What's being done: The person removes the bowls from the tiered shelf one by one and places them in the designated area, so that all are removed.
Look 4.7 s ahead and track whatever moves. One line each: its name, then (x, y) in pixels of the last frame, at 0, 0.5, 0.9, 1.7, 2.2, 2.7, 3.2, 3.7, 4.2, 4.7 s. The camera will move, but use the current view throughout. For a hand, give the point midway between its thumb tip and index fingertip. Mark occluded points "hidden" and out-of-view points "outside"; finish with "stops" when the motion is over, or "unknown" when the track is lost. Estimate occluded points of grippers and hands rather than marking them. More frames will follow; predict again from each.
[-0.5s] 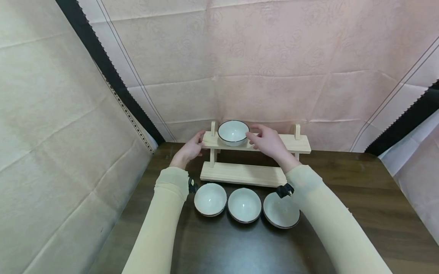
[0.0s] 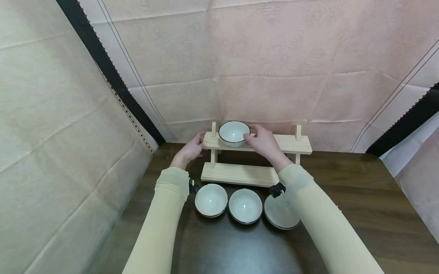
white bowl with dark rim: (234, 133) (234, 134) (234, 134) (236, 134) (237, 134) (240, 134) (250, 140) (277, 158) (301, 178) (323, 197)
right hand: (244, 130) (244, 130) (244, 129) (245, 131) (247, 132) (251, 133) (261, 141) (288, 158) (312, 177) (329, 192)

